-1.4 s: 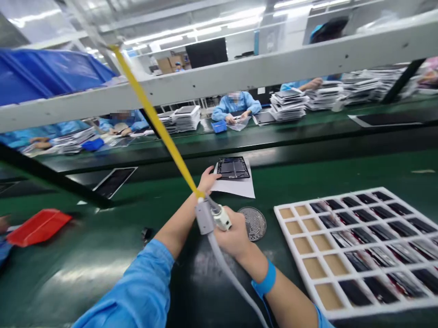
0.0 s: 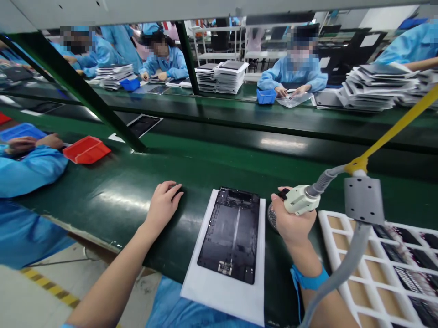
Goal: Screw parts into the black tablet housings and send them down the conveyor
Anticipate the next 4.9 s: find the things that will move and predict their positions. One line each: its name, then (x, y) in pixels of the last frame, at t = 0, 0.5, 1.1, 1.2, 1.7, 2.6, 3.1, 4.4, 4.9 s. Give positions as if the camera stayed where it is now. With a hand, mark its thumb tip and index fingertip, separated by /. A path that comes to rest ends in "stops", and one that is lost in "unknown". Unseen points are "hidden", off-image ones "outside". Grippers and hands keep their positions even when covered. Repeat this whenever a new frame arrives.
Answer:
pale green electric screwdriver: (299, 200) (304, 201) (311, 199) (313, 199) (305, 198) (298, 198) (332, 196) (296, 189) (276, 189)
small black wired part: (179, 190) (180, 190) (197, 211) (202, 216) (214, 214) hidden hidden hidden hidden
left hand: (182, 192)/(184, 189) (177, 192)/(179, 194) (219, 184)/(220, 187) (201, 179)/(202, 182) (213, 211)/(214, 212) (251, 191)/(251, 194) (252, 197)/(249, 202) (253, 204)/(252, 206) (254, 204)/(253, 206)
right hand: (272, 196)/(280, 192) (273, 193)/(282, 193) (276, 193)/(286, 193) (278, 192)/(288, 191) (275, 194)/(282, 192) (273, 194)/(281, 189) (296, 185)/(321, 176) (266, 183)/(286, 177) (251, 184)/(266, 180)

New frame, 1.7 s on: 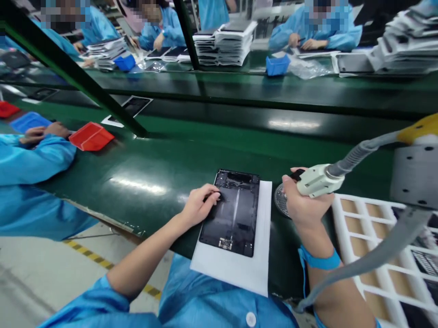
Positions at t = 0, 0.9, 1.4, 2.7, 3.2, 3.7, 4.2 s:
pale green electric screwdriver: (317, 181) (309, 181) (352, 180) (309, 172) (285, 172) (344, 178) (328, 175)
left hand: (218, 195)/(218, 196) (257, 175)/(257, 178) (257, 181)/(255, 185) (259, 188)/(257, 189) stops
right hand: (283, 177)/(290, 175) (281, 177)/(290, 172) (309, 168)/(340, 157) (274, 165)/(297, 159) (257, 167)/(274, 162) (301, 165)/(325, 166) (294, 164)/(314, 164)

